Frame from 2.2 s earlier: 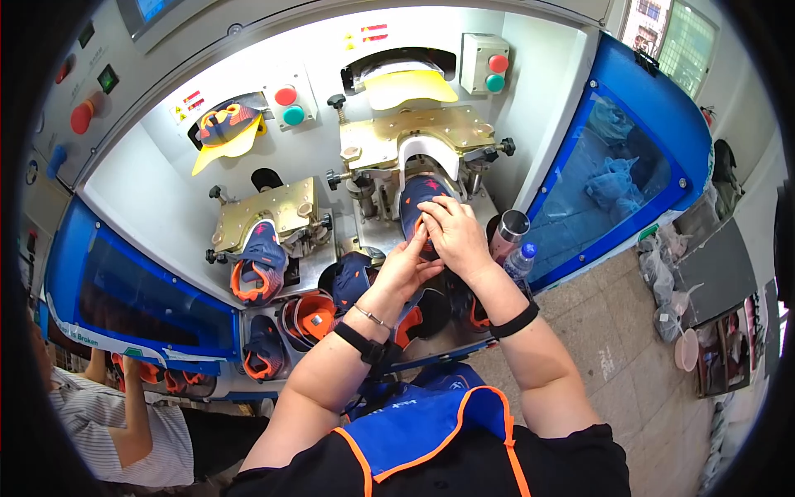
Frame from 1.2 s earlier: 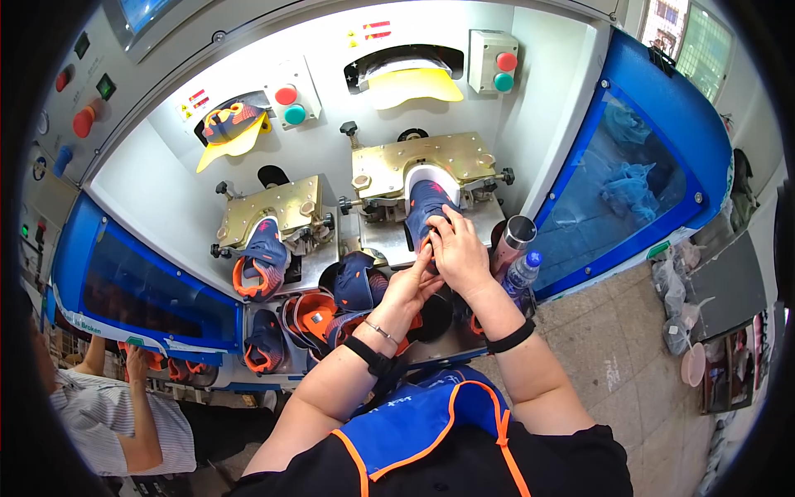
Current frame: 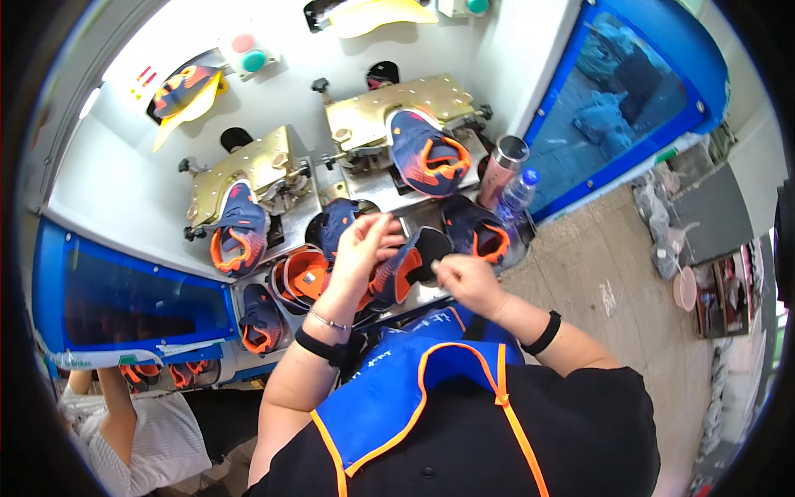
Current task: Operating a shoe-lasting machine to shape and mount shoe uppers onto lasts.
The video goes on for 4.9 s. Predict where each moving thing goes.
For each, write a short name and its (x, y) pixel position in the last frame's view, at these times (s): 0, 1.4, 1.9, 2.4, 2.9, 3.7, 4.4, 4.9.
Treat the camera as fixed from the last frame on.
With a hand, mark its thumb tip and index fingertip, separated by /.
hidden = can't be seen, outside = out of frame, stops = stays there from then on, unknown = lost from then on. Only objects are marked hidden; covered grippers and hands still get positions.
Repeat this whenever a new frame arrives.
navy and orange shoe upper: (427, 153) (431, 158) (442, 228) (433, 260) (432, 254) (414, 147) (419, 153) (415, 145)
left hand: (382, 217)/(390, 217) (433, 178)/(440, 185) (428, 279)/(428, 229) (400, 234)/(414, 224) (429, 232)/(426, 224) (411, 170)/(417, 168) (421, 174)/(420, 175) (420, 173)/(417, 175)
right hand: (444, 268)/(452, 283) (491, 301)/(488, 293) (488, 202)/(473, 193) (451, 228)/(450, 217) (454, 193)/(457, 196) (408, 151)/(414, 130) (394, 156)/(396, 117) (403, 161)/(408, 141)

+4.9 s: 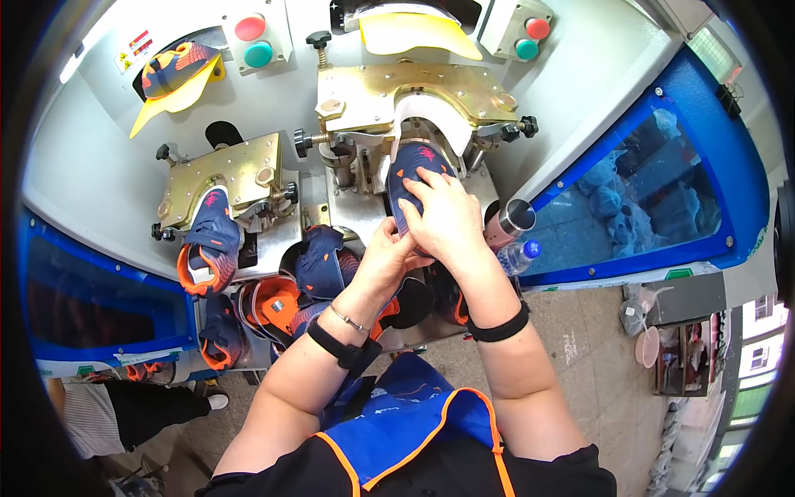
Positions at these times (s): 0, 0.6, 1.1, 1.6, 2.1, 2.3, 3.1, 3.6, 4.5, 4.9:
navy and orange shoe upper: (419, 189) (415, 187) (414, 185) (415, 188) (414, 193) (414, 194) (414, 195) (416, 191) (456, 187) (429, 187)
left hand: (419, 222)/(412, 219) (412, 226)/(406, 221) (410, 226)/(406, 222) (413, 228)/(409, 223) (413, 229)/(408, 225) (414, 229)/(407, 226) (418, 229)/(409, 227) (417, 230)/(410, 228) (238, 404)/(249, 421) (310, 350)/(289, 336)
right hand: (403, 205)/(412, 182) (409, 206)/(405, 183) (409, 206)/(405, 183) (408, 208)/(405, 186) (411, 208)/(405, 185) (411, 209)/(405, 185) (411, 208)/(404, 185) (413, 206)/(406, 184) (434, 183)/(420, 162) (395, 234)/(376, 216)

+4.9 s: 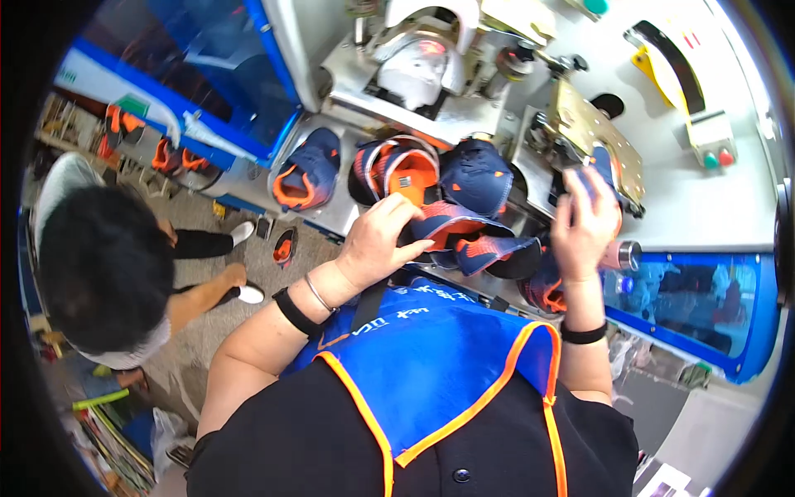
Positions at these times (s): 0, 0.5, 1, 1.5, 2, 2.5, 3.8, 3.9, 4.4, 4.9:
navy and orange shoe upper: (453, 227) (471, 218) (502, 216) (553, 161) (672, 78) stops
navy and orange shoe upper: outside outside outside outside outside outside outside outside (398, 81) (411, 73)
left hand: (425, 243)/(416, 217) (469, 278)/(485, 258) (497, 177)/(513, 162) (453, 136)/(477, 125) (373, 144)/(406, 152) (342, 141)/(376, 152) (307, 176)/(317, 182) (286, 179)/(296, 186) (332, 143)/(357, 153) (386, 87)/(406, 93)
right hand: (569, 201)/(572, 178) (522, 264)/(507, 252) (551, 246)/(553, 211) (558, 254)/(590, 246) (683, 84)/(697, 99) (681, 135)/(699, 151) outside outside (390, 135)/(411, 129) (393, 99)/(406, 56)

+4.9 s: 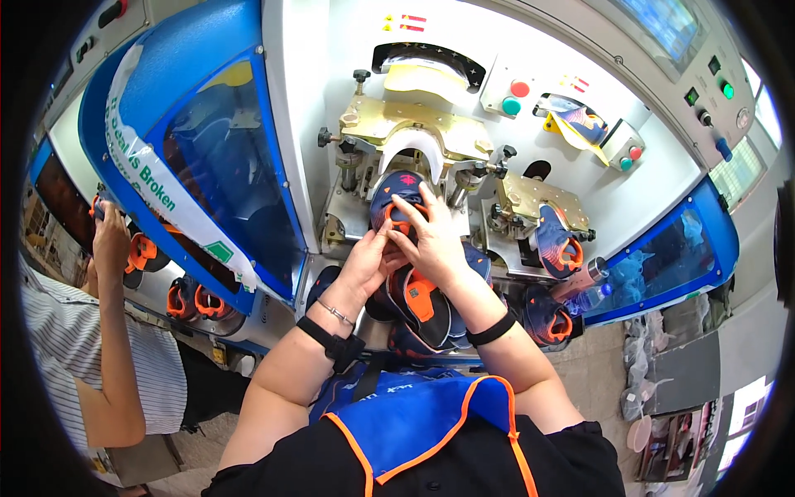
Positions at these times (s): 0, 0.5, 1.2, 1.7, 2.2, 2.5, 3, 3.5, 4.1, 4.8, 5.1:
navy and orange shoe upper: (476, 265) (476, 265) (476, 265) (476, 265) (476, 265) (476, 265) (476, 265) (485, 275) (407, 229) (438, 92) (428, 70)
left hand: (384, 222)/(397, 223) (379, 222)/(393, 227) (379, 223)/(393, 227) (380, 222)/(395, 227) (378, 227)/(394, 237) (378, 234)/(392, 240) (371, 240)/(391, 252) (442, 300)/(438, 285) (393, 228)/(407, 216) (332, 231)/(360, 227) (335, 238)/(363, 241)
right hand: (397, 231)/(399, 196) (389, 232)/(392, 200) (389, 231)/(392, 203) (391, 232)/(392, 202) (388, 238)/(391, 207) (388, 256)/(393, 215) (486, 243)/(493, 256) (499, 270)/(498, 259) (453, 262)/(471, 235) (452, 92)/(462, 93) (435, 64)/(447, 64)

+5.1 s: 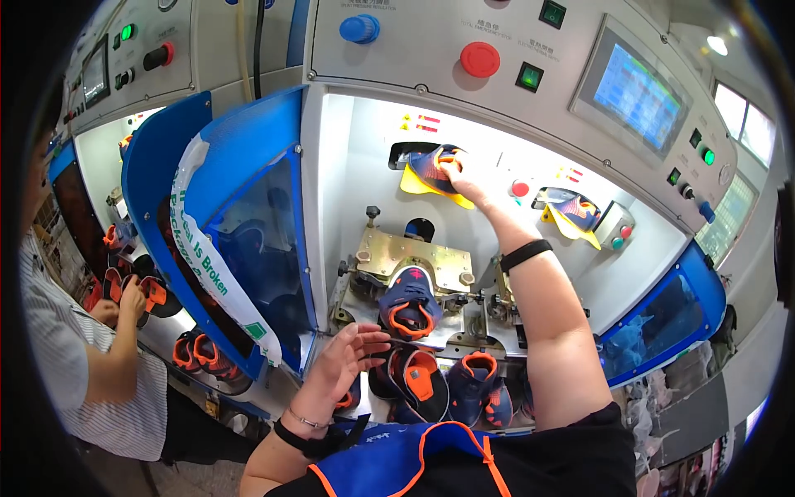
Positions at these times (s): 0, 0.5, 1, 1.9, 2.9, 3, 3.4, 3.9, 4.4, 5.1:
navy and orange shoe upper: (553, 325) (553, 325) (553, 325) (553, 325) (553, 325) (553, 325) (553, 325) (553, 325) (536, 381) (552, 388)
navy and orange shoe upper: (439, 169) (450, 188) (443, 173) stops
left hand: (352, 325)/(375, 328) (350, 329)/(371, 332) (358, 334)/(376, 337) (352, 330)/(368, 334) (388, 342)/(402, 350) (389, 341)/(402, 348) (422, 348)/(433, 355) (471, 360)/(477, 365) (508, 382)/(502, 348) (547, 388)/(524, 386)
right hand: (445, 165)/(455, 163) (471, 184)/(474, 178) (455, 152)/(468, 150) (457, 160)/(466, 158) (475, 312)/(479, 311) (474, 321)/(477, 321) (511, 351)/(510, 351) (555, 375)/(567, 366) (549, 364)/(538, 371) (564, 402)/(545, 403)

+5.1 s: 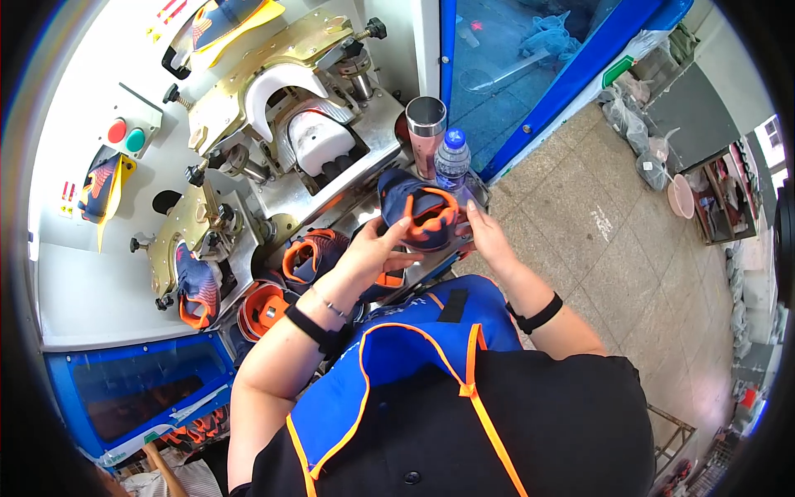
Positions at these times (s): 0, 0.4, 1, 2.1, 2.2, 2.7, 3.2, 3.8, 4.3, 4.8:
navy and orange shoe upper: (419, 211) (416, 204) (392, 226) (392, 226) (392, 226) hidden hidden hidden hidden hidden
navy and orange shoe upper: (224, 17) hidden hidden (210, 33) (198, 45) (307, 174) (312, 146) stops
navy and orange shoe upper: (267, 312) (267, 312) (281, 319) (292, 341) (311, 343) (393, 285) (400, 229) (396, 224) (399, 228) (402, 229)
left hand: (407, 220)/(395, 220) (415, 224)/(383, 222) (259, 328)/(270, 321) (214, 304)/(254, 332) (244, 291)/(270, 299) (343, 204)/(367, 213) (330, 182)/(364, 178) (326, 180)/(364, 182) (330, 184)/(368, 187) (334, 188)/(371, 196)
right hand: (468, 202)/(451, 211) (449, 221)/(444, 205) (333, 257)/(325, 254) (231, 12)/(240, 5) (239, 38)/(249, 29) (340, 213)/(344, 200) (314, 175)/(311, 152) (315, 172)/(315, 152) (320, 174)/(317, 152) (327, 176)/(320, 153)

